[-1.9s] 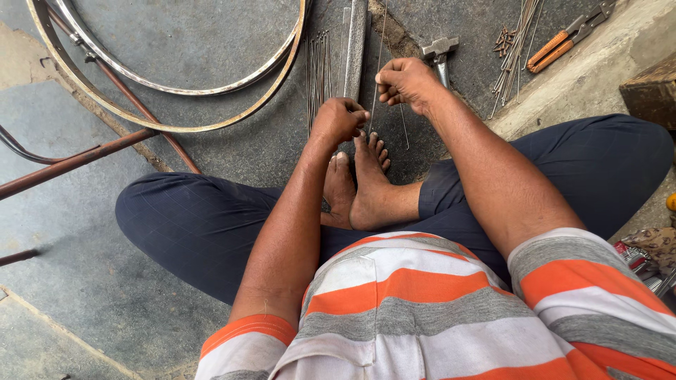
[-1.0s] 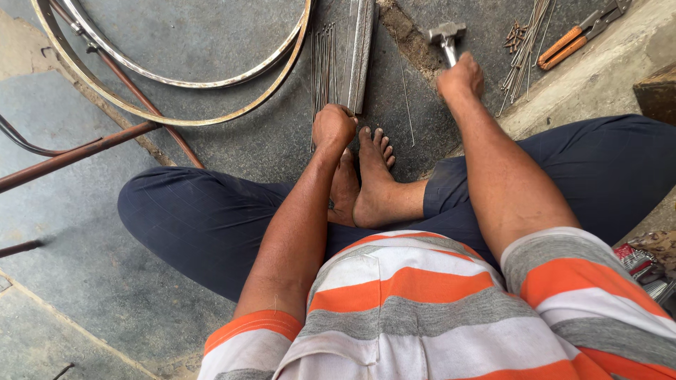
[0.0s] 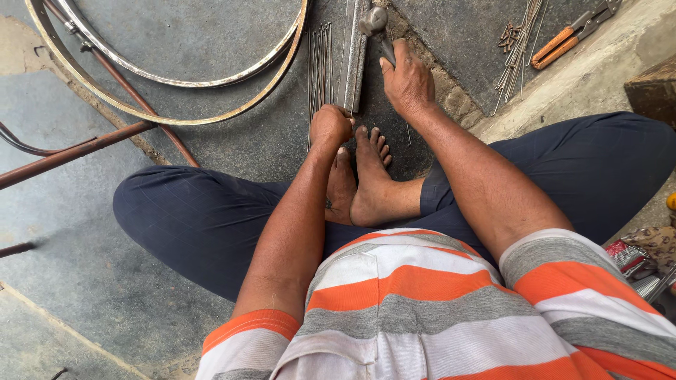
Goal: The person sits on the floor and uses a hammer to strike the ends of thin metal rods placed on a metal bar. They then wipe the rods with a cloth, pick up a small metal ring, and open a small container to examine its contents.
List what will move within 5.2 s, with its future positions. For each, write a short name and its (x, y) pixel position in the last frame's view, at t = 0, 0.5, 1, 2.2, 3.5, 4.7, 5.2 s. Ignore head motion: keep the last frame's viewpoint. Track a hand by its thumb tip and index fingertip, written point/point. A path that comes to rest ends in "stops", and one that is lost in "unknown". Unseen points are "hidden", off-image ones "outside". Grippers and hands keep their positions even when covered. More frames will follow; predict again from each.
steel hammer: (386, 46) (381, 59) (376, 83) (432, 67) (431, 64) (388, 37) (383, 49)
thin metal spoke: (351, 57) (350, 59) (349, 58) (366, 81) (352, 63) stops
left hand: (354, 123)/(350, 120) (353, 122)/(351, 123) (353, 122)/(351, 122) (371, 105)/(372, 106) (355, 125)/(358, 129) (355, 129)/(357, 135) (354, 129)/(354, 130)
right hand: (386, 61)/(395, 50) (384, 72)/(392, 61) (383, 95)/(388, 79) (371, 76)/(371, 67) (435, 86)/(443, 73) (386, 50)/(396, 49) (383, 56)/(395, 47)

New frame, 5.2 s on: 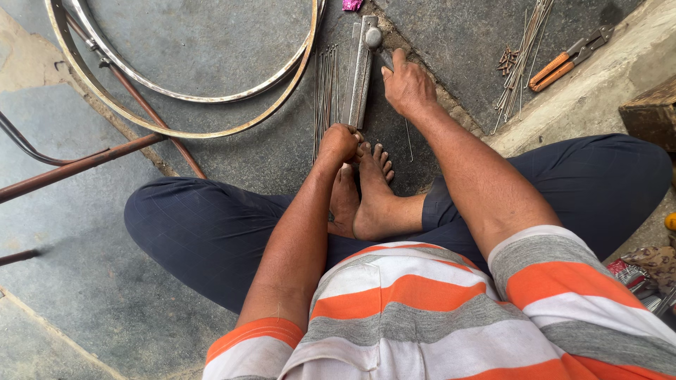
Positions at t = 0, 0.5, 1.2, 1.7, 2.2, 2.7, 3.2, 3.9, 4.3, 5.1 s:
steel hammer: (387, 60) (414, 65) (409, 60) (410, 58) (411, 59) (409, 58) (403, 44) (395, 37) (393, 42) (388, 69)
right hand: (387, 67)/(398, 59) (407, 75)/(414, 78) (402, 70)/(410, 76) (402, 68)/(411, 73) (402, 68)/(410, 74) (400, 67)/(409, 72) (397, 53)/(405, 56) (392, 48)/(401, 44) (392, 51)/(403, 43) (387, 80)/(396, 79)

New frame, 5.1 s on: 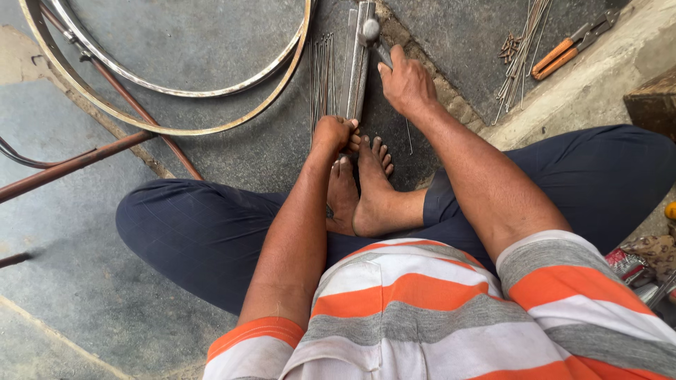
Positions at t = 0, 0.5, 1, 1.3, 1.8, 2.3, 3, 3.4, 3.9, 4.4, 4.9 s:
steel hammer: (383, 55) (435, 50) (457, 64) (457, 64) (457, 64) (465, 54) (432, 42) (390, 48) (387, 60) (388, 38) (389, 66)
thin metal spoke: (354, 65) (332, 80) hidden hidden hidden hidden hidden hidden hidden hidden hidden
thin metal spoke: (408, 129) (408, 129) (408, 129) (404, 111) (394, 68) (359, 65) (361, 68) (356, 70) (354, 69) (353, 73) (352, 76)
left hand: (354, 119)/(355, 132) (333, 116)/(334, 118) (314, 138)/(309, 137) (321, 119)/(318, 120) (374, 110)/(377, 115) (356, 121)/(358, 129) (356, 123)/(359, 133) (356, 123)/(359, 133) (356, 124)/(358, 134) (355, 126)/(357, 137) (356, 133)/(351, 137)
right hand: (383, 66)/(392, 65) (423, 60)/(424, 59) (411, 87)/(420, 89) (399, 102)/(410, 92) (388, 53)/(389, 56) (443, 73)/(466, 52) (428, 51)/(437, 47) (386, 57)/(397, 57) (385, 70)/(396, 63) (385, 48)/(398, 39) (387, 76)/(398, 74)

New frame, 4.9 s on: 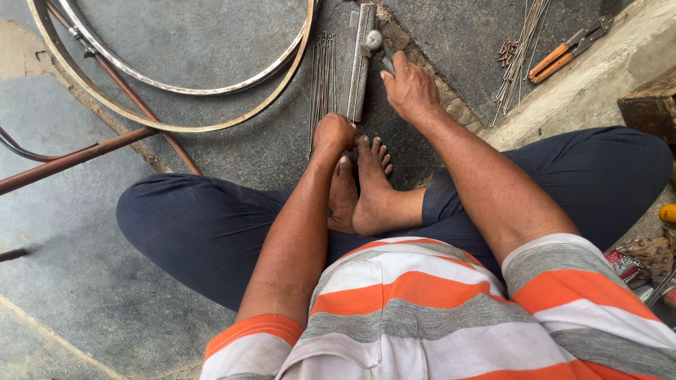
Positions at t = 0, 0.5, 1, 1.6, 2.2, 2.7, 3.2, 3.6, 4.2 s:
steel hammer: (387, 63) (382, 80) (386, 78) (395, 71) (439, 71) (439, 71) (433, 76) (428, 55) (388, 64)
thin metal spoke: (354, 65) (353, 67) (354, 66) (355, 63) (375, 87) (393, 68) (355, 59) stops
left hand: (353, 129)/(348, 133) (349, 127)/(336, 125) (348, 127)/(337, 124) (352, 130)/(341, 125) (377, 110)/(377, 106) (373, 134)/(375, 137) (356, 120)/(358, 126) stops
right hand: (385, 74)/(396, 71) (382, 93)/(393, 84) (385, 90)/(396, 84) (392, 82)/(402, 82) (379, 76)/(376, 72) (395, 66)/(393, 54) (427, 92)/(447, 78) (427, 73)/(436, 62) (384, 71)/(393, 67)

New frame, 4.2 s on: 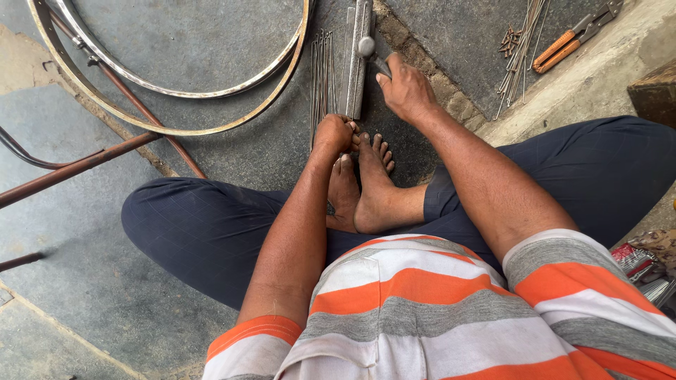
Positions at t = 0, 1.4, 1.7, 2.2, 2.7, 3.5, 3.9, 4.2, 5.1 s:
steel hammer: (382, 66) (426, 71) (425, 72) (434, 73) stops
bundle of metal spokes: (322, 82) (320, 81) (321, 86) (327, 73) (393, 94) (411, 41) (367, 39) (365, 84) (359, 96)
left hand: (353, 123)/(356, 131) (316, 122)/(309, 119) (315, 124)/(307, 119) (329, 113)/(329, 115) (380, 107)/(380, 104) (367, 94)/(366, 92) (330, 89)/(326, 89) (321, 101)/(321, 102) (317, 100)/(315, 103)
right hand: (382, 74)/(391, 69) (421, 80)/(436, 73) (419, 81)/(433, 73) (398, 61)/(413, 59) (371, 98)/(376, 91) (423, 46)/(429, 29) (444, 42)/(457, 23) (450, 41)/(463, 23) (447, 50)/(463, 30)

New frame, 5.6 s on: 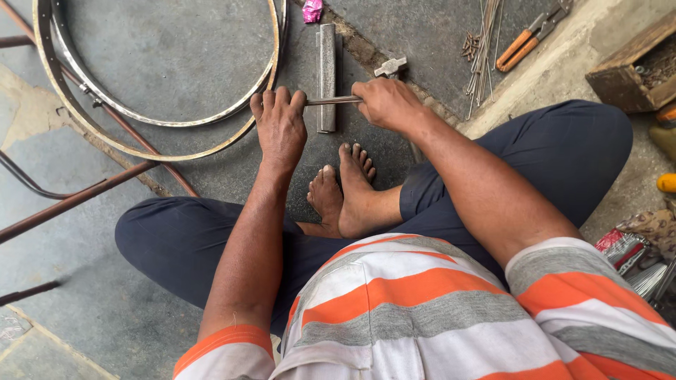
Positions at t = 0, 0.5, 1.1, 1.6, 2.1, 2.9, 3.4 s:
bundle of metal spokes: (330, 101) (361, 34) (351, 66) (318, 88) (351, 60) (561, 72) outside
left hand: (293, 106)/(298, 105) (284, 103)/(274, 95) (287, 103)/(288, 99) (309, 78)/(317, 71) (336, 30)/(354, 38) (563, 55)/(556, 85) outside
right hand: (361, 110)/(365, 101) (368, 83)/(371, 84) (373, 98)/(378, 96) (338, 123)/(342, 137) (396, 123)/(404, 103) (566, 160)/(544, 132) (603, 216)/(622, 218)

